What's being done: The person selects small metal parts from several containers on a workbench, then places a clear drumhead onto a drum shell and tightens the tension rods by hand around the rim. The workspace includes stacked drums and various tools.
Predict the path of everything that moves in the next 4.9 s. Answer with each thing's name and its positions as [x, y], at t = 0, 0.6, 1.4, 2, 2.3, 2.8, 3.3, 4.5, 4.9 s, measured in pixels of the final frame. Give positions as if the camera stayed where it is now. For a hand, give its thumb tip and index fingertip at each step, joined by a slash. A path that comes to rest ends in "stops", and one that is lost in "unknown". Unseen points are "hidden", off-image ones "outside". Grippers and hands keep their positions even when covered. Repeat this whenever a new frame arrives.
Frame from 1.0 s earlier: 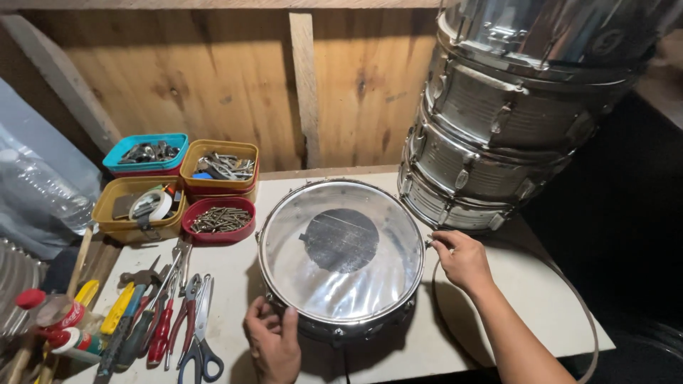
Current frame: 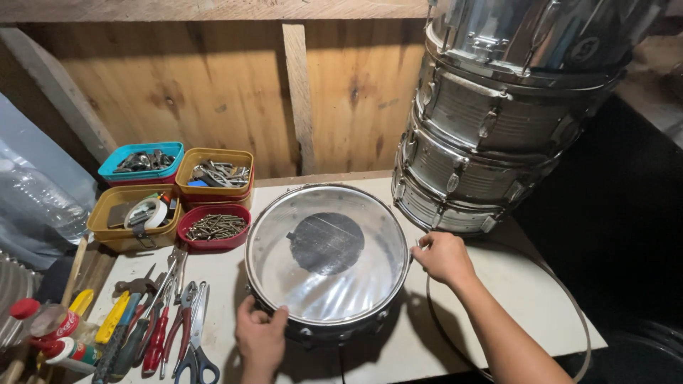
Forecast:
small metal drum key: [416, 249] [403, 285] [398, 290] [403, 294] [407, 290] [405, 285] [404, 290] [404, 289] [401, 296]
left hand: [282, 307]/[250, 299] [250, 281]/[239, 260] [341, 272]/[329, 252] [336, 270]/[324, 253] stops
right hand: [414, 249]/[420, 248] [399, 294]/[403, 289] [421, 296]/[393, 297] [400, 302]/[403, 295] [402, 303]/[404, 278] [418, 295]/[407, 305] [404, 302]/[401, 280] [404, 301]/[403, 279] [397, 311]/[389, 293]

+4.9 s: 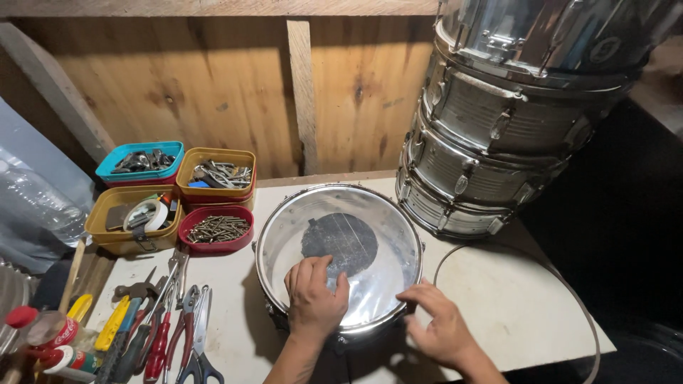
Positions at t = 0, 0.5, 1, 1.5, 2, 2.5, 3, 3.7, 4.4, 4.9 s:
snare drum with clear head and black center dot: [338, 260] [339, 259] [340, 259] [341, 259] [340, 260] [342, 260] [341, 260] [339, 260] [321, 261] [320, 263]
small metal drum key: [411, 302] [417, 295] [417, 294] [412, 298] [414, 304] [413, 299] [431, 240] [428, 240] [407, 271] [397, 278]
left hand: [342, 275]/[330, 259] [342, 275]/[330, 258] [342, 276]/[330, 259] [342, 275]/[330, 259] [341, 276]/[330, 258] [343, 276]/[330, 259] [342, 276]/[330, 259] [342, 277]/[330, 260] [288, 257]/[275, 244] [248, 248]/[241, 241]
right hand: [408, 318]/[399, 299] [416, 307]/[418, 290] [416, 290]/[415, 290] [414, 308]/[406, 285] [428, 324]/[413, 299] [412, 306]/[409, 292] [433, 243]/[430, 232] [433, 244]/[422, 237] [424, 282]/[403, 268] [423, 295]/[398, 297]

